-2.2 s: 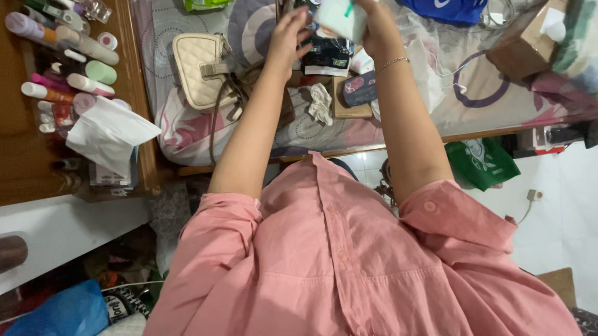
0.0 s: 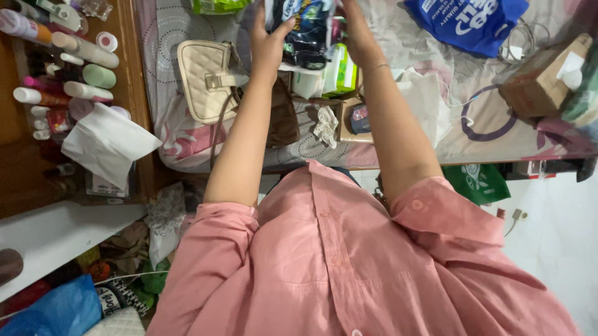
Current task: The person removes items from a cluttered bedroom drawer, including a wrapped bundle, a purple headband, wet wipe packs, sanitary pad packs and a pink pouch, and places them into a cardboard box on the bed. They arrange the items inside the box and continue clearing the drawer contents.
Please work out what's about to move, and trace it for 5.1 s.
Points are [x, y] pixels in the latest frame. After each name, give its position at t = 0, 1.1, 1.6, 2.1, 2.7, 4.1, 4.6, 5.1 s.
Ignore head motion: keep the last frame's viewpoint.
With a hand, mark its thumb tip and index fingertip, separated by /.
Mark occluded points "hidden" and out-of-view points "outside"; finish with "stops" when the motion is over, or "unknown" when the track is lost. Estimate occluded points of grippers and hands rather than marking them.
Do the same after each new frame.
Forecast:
black sanitary pad pack: [306, 33] [329, 49] [329, 55] [329, 53] [329, 52] [328, 46] outside [221, 86]
cardboard box with red tape: [304, 93] [304, 93] [304, 93] [304, 93] [299, 40] [305, 56] [288, 17] [248, 106]
pale wet wipe pack: [273, 17] hidden [296, 66] [296, 66] [301, 45] hidden hidden hidden
left hand: [300, 5]/outside [321, 7]/outside [167, 47]/[190, 22] [261, 44]/[262, 42] [327, 49]/[281, 39] [315, 33]/[306, 30] outside [182, 122]/[159, 104]

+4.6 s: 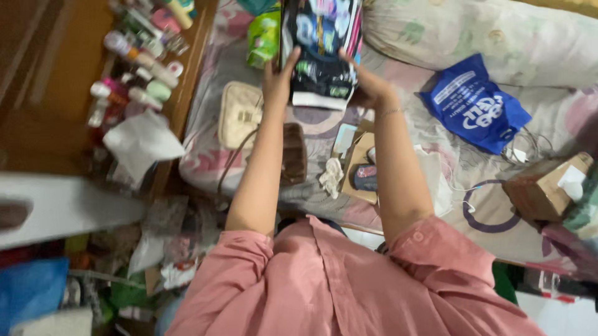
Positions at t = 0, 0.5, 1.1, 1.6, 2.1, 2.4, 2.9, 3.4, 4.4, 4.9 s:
black sanitary pad pack: [322, 49] [241, 111] [87, 313] outside outside outside outside outside outside hidden
cardboard box with red tape: [313, 79] [261, 142] [165, 275] outside outside outside outside outside outside outside
left hand: [298, 50]/[287, 48] [202, 127]/[190, 113] outside/[75, 322] outside outside outside outside outside outside outside
right hand: [341, 51]/[319, 72] [250, 79]/[245, 109] [89, 270]/[113, 275] outside outside outside outside outside outside outside

